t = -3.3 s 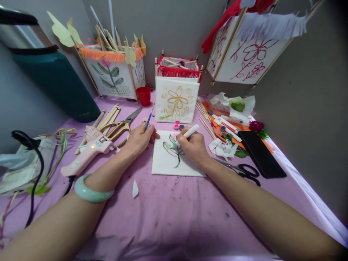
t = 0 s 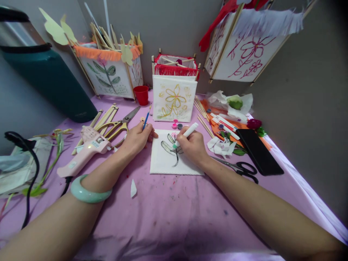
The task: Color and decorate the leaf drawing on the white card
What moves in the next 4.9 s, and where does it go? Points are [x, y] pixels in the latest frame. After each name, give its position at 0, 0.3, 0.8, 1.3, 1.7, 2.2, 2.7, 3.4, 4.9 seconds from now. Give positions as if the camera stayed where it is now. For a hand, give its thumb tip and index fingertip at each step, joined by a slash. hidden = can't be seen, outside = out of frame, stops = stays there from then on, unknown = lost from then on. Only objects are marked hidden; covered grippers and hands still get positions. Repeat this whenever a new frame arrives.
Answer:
white marker with green tip: [185, 135] [184, 135] [186, 134] [187, 134] [187, 134] [188, 134] [188, 135] [187, 136] [202, 144]
right hand: [179, 136]/[180, 141] [178, 136]/[180, 142] [180, 135]/[181, 139] [180, 135]/[182, 140] [181, 136]/[182, 141] [182, 136]/[184, 141] [181, 136]/[184, 142] [180, 136]/[182, 142] [193, 141]/[194, 149]

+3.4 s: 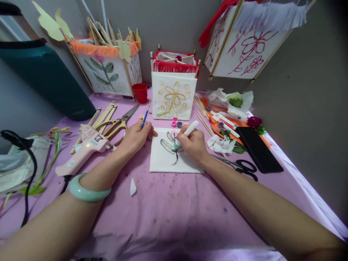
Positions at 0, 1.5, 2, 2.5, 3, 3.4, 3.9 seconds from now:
white marker with green tip: [186, 133] [202, 141] [196, 142] [197, 142] [208, 131] [200, 142] [195, 146]
thin blue paintbrush: [145, 117] [142, 115] [142, 117] [142, 116] [137, 114] [141, 115] [143, 116]
left hand: [153, 122]/[154, 131] [150, 121]/[151, 127] [151, 121]/[152, 129] [151, 121]/[152, 130] [148, 120]/[148, 127] [150, 121]/[149, 127] [151, 122]/[152, 129]
right hand: [179, 134]/[181, 140] [192, 139]/[193, 147] [187, 141]/[188, 148] [188, 141]/[189, 147] [206, 126]/[202, 134] [191, 140]/[191, 147] [187, 145]/[188, 152]

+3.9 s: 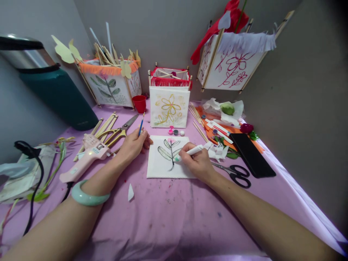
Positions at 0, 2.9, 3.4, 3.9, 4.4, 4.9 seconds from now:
white marker with green tip: [189, 153] [197, 144] [198, 138] [197, 139] [190, 140] [189, 137]
thin blue paintbrush: [141, 126] [143, 129] [143, 129] [145, 127] [141, 128] [149, 125]
right hand: [182, 152]/[183, 158] [188, 142]/[186, 143] [193, 136]/[191, 138] [194, 134]/[190, 141] [189, 137]/[185, 140] [185, 133]/[183, 138]

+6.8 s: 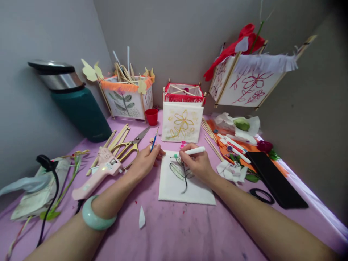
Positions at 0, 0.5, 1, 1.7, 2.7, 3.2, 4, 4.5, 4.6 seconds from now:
white marker with green tip: [189, 152] [184, 152] [182, 153] [182, 154] [187, 153] [189, 152] [183, 151] stops

